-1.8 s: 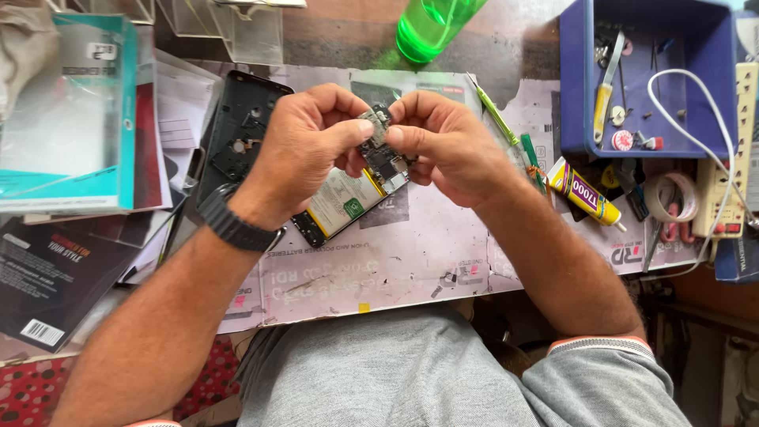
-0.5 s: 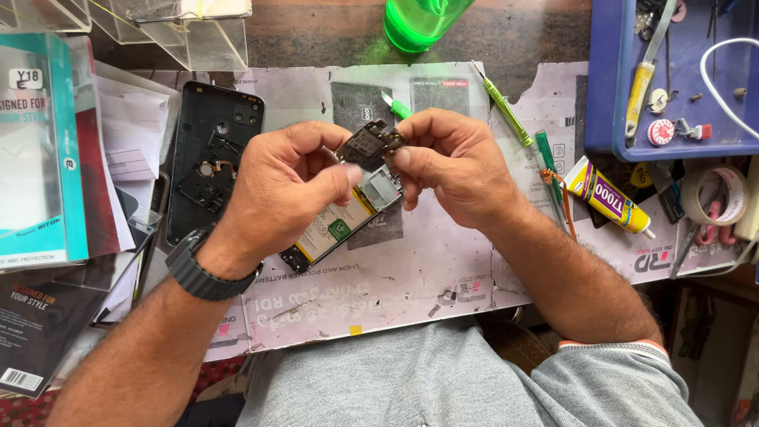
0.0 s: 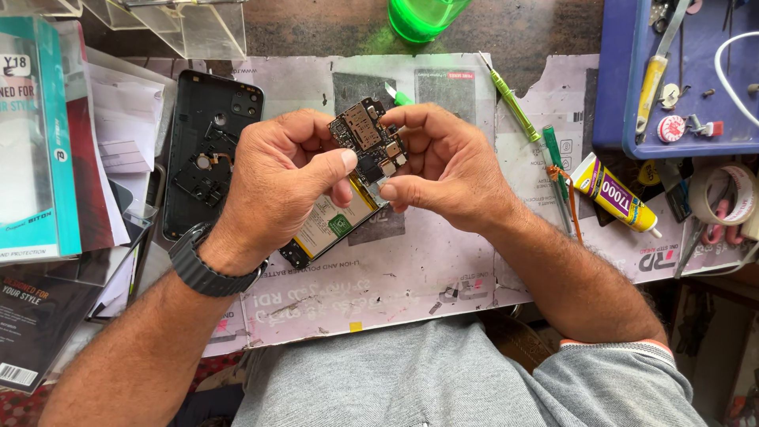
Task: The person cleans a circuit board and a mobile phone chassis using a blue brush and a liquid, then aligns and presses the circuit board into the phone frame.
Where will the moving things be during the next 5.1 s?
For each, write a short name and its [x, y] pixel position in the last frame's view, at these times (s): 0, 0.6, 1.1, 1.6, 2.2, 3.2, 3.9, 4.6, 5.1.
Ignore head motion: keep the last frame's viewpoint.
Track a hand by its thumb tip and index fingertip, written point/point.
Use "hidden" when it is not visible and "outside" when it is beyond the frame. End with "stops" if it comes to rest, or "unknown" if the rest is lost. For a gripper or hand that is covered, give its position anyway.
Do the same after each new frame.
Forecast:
black phone circuit board: [368, 140] [367, 144] [364, 142] [380, 159] [387, 162] [377, 166] [395, 170] [376, 176] [374, 180]
left hand: [349, 157]/[359, 148] [349, 159]/[358, 151] [345, 156]/[353, 151] [362, 174]/[369, 162] [346, 180]/[371, 159] [352, 166]/[367, 153] [327, 179]/[317, 141] [342, 232]/[329, 164] [343, 232]/[327, 169]
right hand: [387, 188]/[381, 123] [389, 190]/[376, 135] [402, 185]/[384, 125] [398, 160]/[389, 140] [410, 152]/[397, 140] [384, 177]/[375, 183] [423, 185]/[414, 137] [406, 187]/[397, 150] [403, 192]/[392, 154]

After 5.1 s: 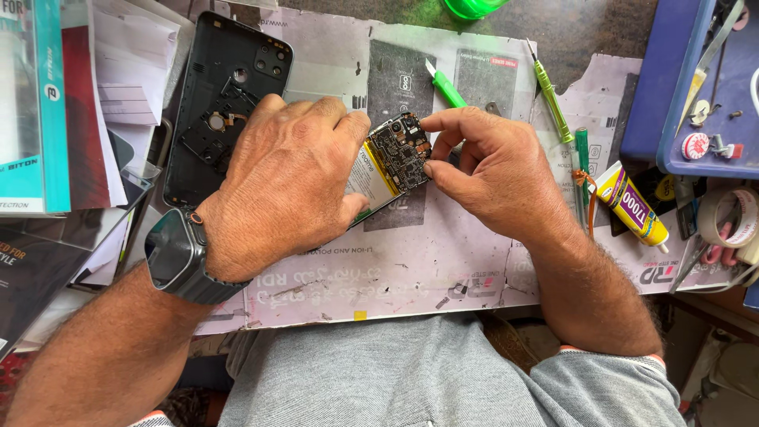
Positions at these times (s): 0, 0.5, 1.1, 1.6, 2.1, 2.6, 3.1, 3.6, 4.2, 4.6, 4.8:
black phone circuit board: [402, 152] [403, 150] [413, 154] [424, 120] [416, 138] [408, 150] [401, 158] [404, 158] stops
phone chassis with battery: [368, 180] [373, 180] [389, 184] [393, 162] [377, 180] [372, 197] [364, 208] [388, 190] [396, 177] [391, 185] [395, 184]
left hand: [363, 204]/[356, 133] [372, 227]/[364, 112] [362, 213]/[395, 100] [384, 200]/[385, 43] [391, 132]/[393, 114] [387, 142]/[392, 130] [393, 159]/[394, 134] [392, 147]/[396, 121] [385, 127]/[399, 117] [390, 134]/[401, 124] [392, 134]/[403, 125]
right hand: [431, 169]/[425, 126] [428, 167]/[423, 121] [463, 135]/[466, 95] [425, 184]/[420, 96] [414, 186]/[405, 129] [409, 157]/[400, 137] [410, 159]/[405, 136] [414, 178]/[412, 148] [414, 171]/[415, 149] [409, 162]/[409, 147] [410, 163]/[411, 148]

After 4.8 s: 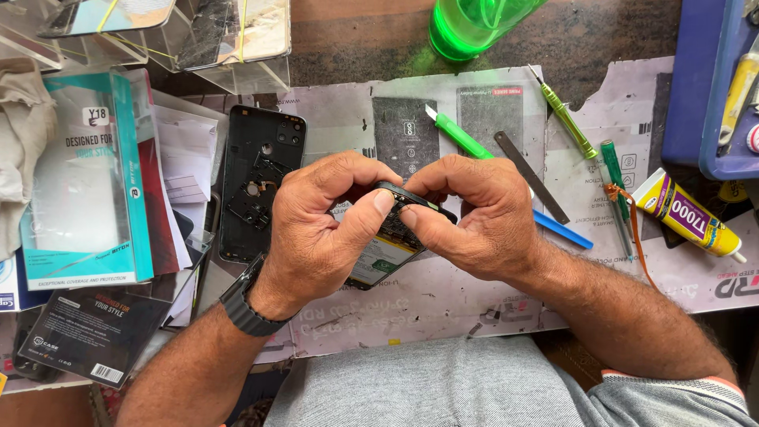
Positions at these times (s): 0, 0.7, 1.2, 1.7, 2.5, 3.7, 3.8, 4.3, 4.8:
phone chassis with battery: [385, 243] [387, 244] [384, 240] [385, 243] [382, 241] [370, 249] stops
left hand: [382, 197]/[393, 186] [387, 194]/[396, 187] [377, 192]/[398, 179] [382, 196]/[398, 184] [371, 191]/[394, 174] [363, 211]/[390, 187] [364, 210]/[386, 187] [363, 197]/[383, 196] [366, 203]/[383, 198]
right hand: [411, 214]/[411, 199] [410, 211]/[412, 200] [413, 208]/[414, 195] [411, 209]/[415, 200] [417, 195]/[408, 187] [399, 227]/[399, 178] [399, 228]/[400, 179] [397, 229]/[398, 182] [406, 231]/[400, 182]

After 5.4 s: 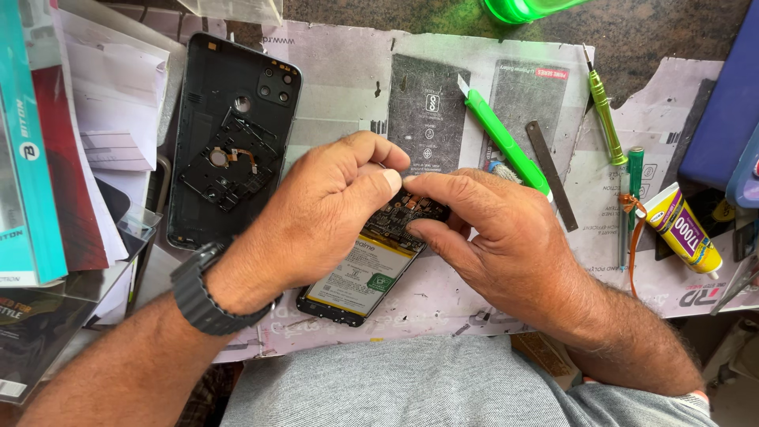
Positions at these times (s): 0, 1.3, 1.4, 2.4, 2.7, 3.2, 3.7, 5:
black phone circuit board: [406, 217] [418, 196] [418, 197] [417, 198] [422, 174] [423, 170] [433, 175] [430, 179]
phone chassis with battery: [374, 253] [401, 235] [401, 235] [397, 239] [400, 214] [396, 216] [407, 218] [402, 223]
left hand: [388, 174]/[405, 172] [390, 170]/[409, 182] [391, 168]/[408, 179] [393, 175]/[407, 182] [392, 211]/[415, 169] [393, 207]/[413, 180] [395, 203]/[395, 200] [390, 194]/[380, 203]
right hand: [416, 233]/[411, 182] [431, 212]/[439, 168] [433, 210]/[442, 166] [439, 193]/[435, 176] [454, 171]/[447, 150] [450, 181]/[439, 150] [421, 200]/[438, 146] [415, 199]/[427, 155]

